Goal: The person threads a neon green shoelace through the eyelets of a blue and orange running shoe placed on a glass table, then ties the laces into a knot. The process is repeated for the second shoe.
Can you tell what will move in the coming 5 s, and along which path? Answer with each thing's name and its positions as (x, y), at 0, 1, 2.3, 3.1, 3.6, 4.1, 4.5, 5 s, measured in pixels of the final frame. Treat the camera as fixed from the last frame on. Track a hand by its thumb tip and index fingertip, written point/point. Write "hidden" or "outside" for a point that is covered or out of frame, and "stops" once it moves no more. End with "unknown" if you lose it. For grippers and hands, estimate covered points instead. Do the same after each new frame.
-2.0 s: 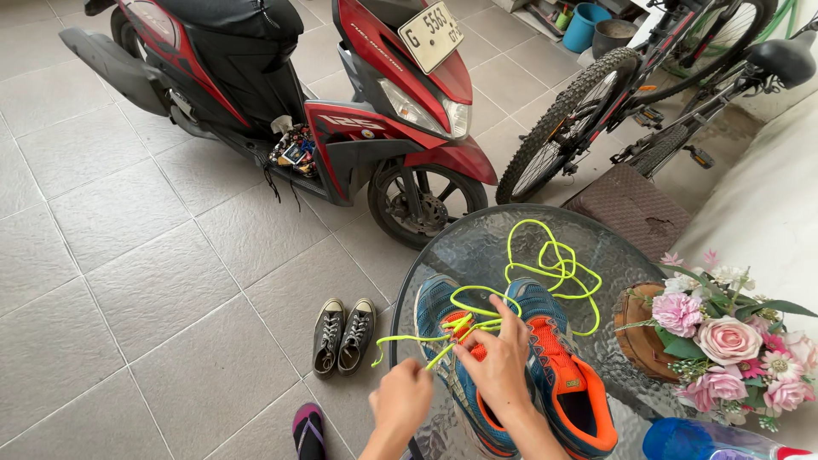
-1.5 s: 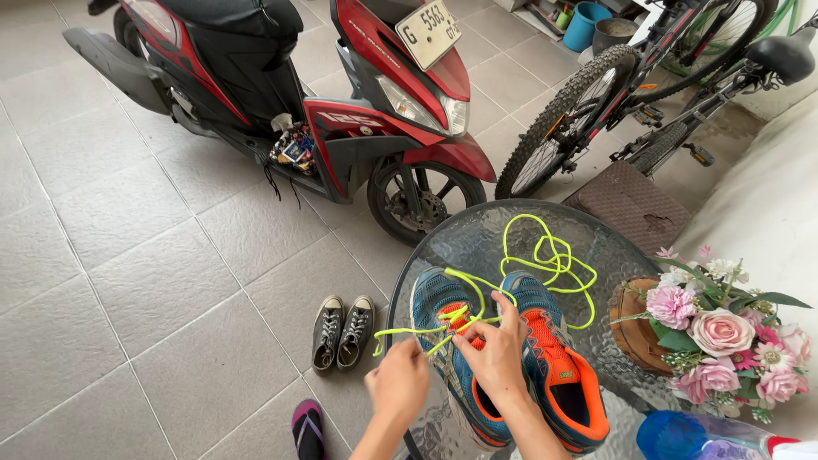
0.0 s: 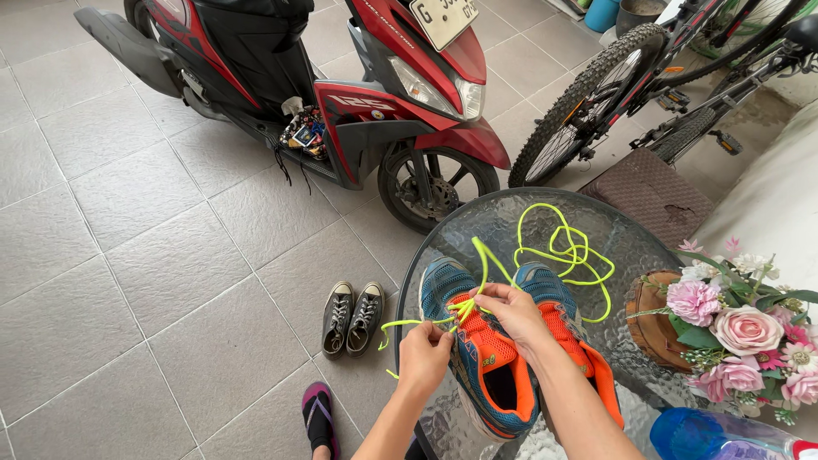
right hand: (477, 297)/(472, 294) (469, 298)/(467, 305) (457, 333)/(474, 297) (468, 327)/(478, 314) (466, 327)/(479, 315) (465, 328)/(481, 315) stops

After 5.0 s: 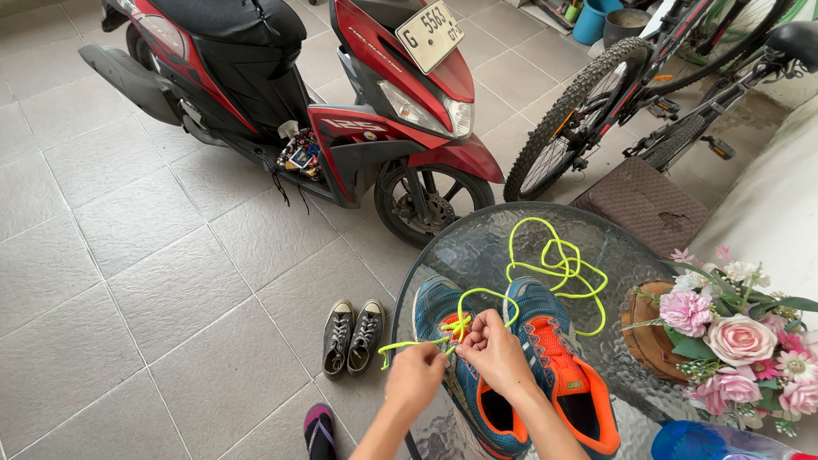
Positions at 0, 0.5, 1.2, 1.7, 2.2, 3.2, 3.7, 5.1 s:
left hand: (443, 356)/(436, 361) (450, 352)/(443, 357) (443, 356)/(437, 359) (446, 350)/(441, 355) (450, 351)/(443, 356) (440, 358)/(442, 372) (439, 368)/(437, 386) (438, 375)/(433, 389)

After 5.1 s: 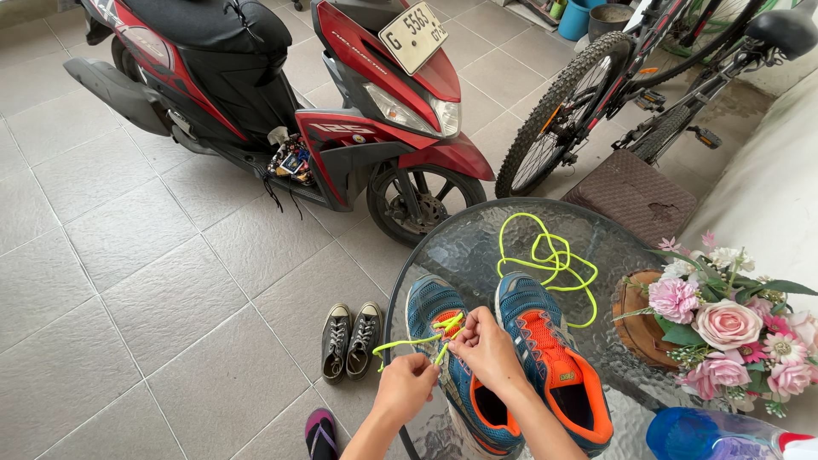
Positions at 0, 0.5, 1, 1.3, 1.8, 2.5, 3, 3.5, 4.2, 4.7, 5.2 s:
blue and orange running shoe: (464, 364) (464, 362) (466, 363) (463, 369) (461, 367) (454, 360) (453, 360) (451, 359) (442, 351) (436, 346) (435, 342)
neon green shoelace: (446, 328) (446, 328) (450, 329) (447, 333) (448, 332) (446, 321) (445, 324) (433, 325) (426, 321) (419, 325) (430, 319)
left hand: (434, 371)/(430, 385) (437, 346)/(435, 363) (439, 352)/(437, 364) (434, 357)/(436, 370) (426, 340)/(427, 352) (426, 337)/(424, 344) (426, 337)/(420, 340) (428, 337)/(422, 335) (426, 336)/(421, 334) (425, 336)/(417, 333) (410, 331)/(409, 336)
right hand: (450, 344)/(466, 331) (470, 335)/(481, 324) (475, 333)/(487, 334) (476, 329)/(471, 325) (466, 328)/(465, 324) (466, 319)/(466, 315) (466, 331)/(461, 323) (444, 335)/(444, 329) (436, 331)/(434, 326) (432, 333)/(434, 328) (463, 328)/(449, 319)

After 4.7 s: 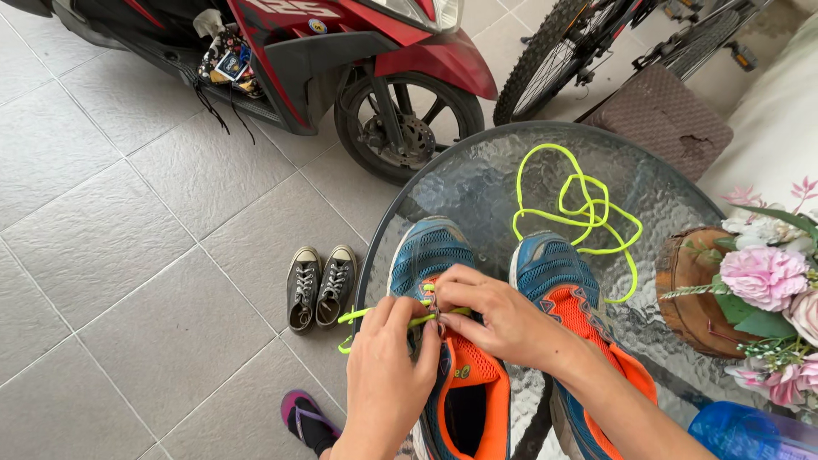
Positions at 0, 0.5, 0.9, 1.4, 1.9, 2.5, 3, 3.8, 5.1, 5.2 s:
neon green shoelace: (424, 308) (440, 299) (438, 302) (441, 300) (440, 302) (436, 302) (430, 301) (416, 304) (429, 306) (429, 305)
left hand: (434, 326)/(422, 321) (412, 316)/(409, 322) (407, 323)/(403, 320) (411, 321)/(406, 318) (423, 324)/(412, 322) (423, 321)/(411, 320) (425, 320)/(413, 317) (412, 326)/(411, 317) (407, 338)/(400, 332) (403, 339)/(395, 337)
right hand: (443, 321)/(446, 312) (487, 312)/(467, 299) (469, 300)/(470, 290) (470, 306)/(473, 294) (475, 318)/(471, 302) (464, 333)/(466, 320) (454, 307)/(457, 295) (431, 322)/(431, 304) (464, 314)/(476, 288) (464, 315)/(476, 289)

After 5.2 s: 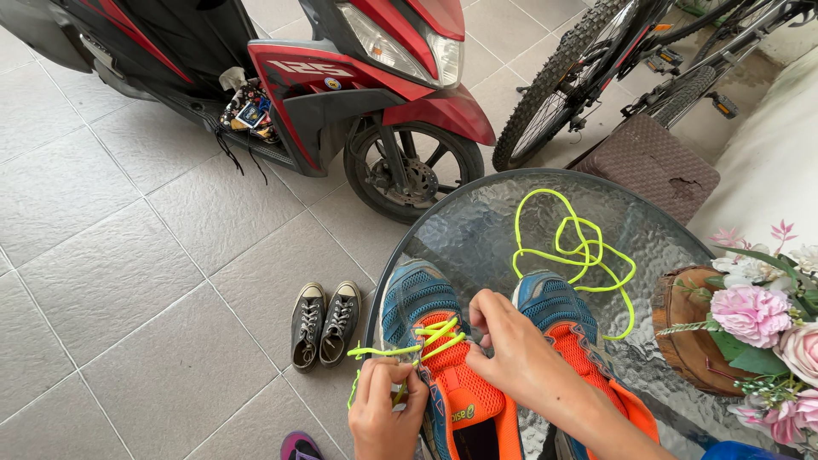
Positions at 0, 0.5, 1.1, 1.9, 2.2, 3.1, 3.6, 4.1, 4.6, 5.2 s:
left hand: (411, 371)/(404, 369) (404, 373)/(399, 365) (405, 367)/(410, 379) (425, 378)/(412, 358) (429, 375)/(418, 361) (418, 372)/(417, 375) (427, 350)/(421, 346) (436, 353)/(429, 350) (420, 351)/(419, 349) (432, 350)/(426, 361)
right hand: (469, 348)/(480, 323) (467, 338)/(465, 335) (458, 341)/(453, 330) (461, 337)/(451, 326) (465, 338)/(453, 327) (454, 358)/(457, 353) (450, 357)/(452, 345) (451, 351)/(457, 354) (471, 312)/(465, 318) (472, 337)/(476, 322)

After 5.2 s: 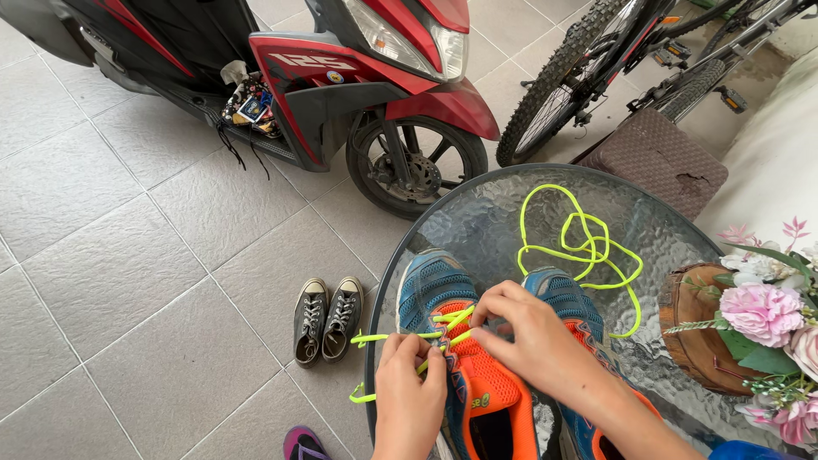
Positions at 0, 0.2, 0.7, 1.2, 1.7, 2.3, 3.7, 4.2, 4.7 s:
neon green shoelace: (450, 328) (449, 329) (438, 340) (453, 332) (453, 332) (450, 331) (437, 342) (424, 322) (437, 311)
left hand: (436, 349)/(429, 360) (432, 353)/(425, 358) (425, 358)/(422, 360) (428, 355)/(424, 362) (442, 351)/(432, 354) (439, 353)/(429, 358) (408, 354)/(417, 351) (412, 325)/(420, 308) (383, 246)/(400, 239)
right hand: (476, 337)/(481, 321) (477, 324)/(477, 313) (442, 377)/(435, 350) (470, 327)/(464, 314) (480, 329)/(481, 320) (480, 337)/(476, 326) (440, 344)/(443, 333) (427, 328)/(434, 333) (434, 297)/(430, 322)

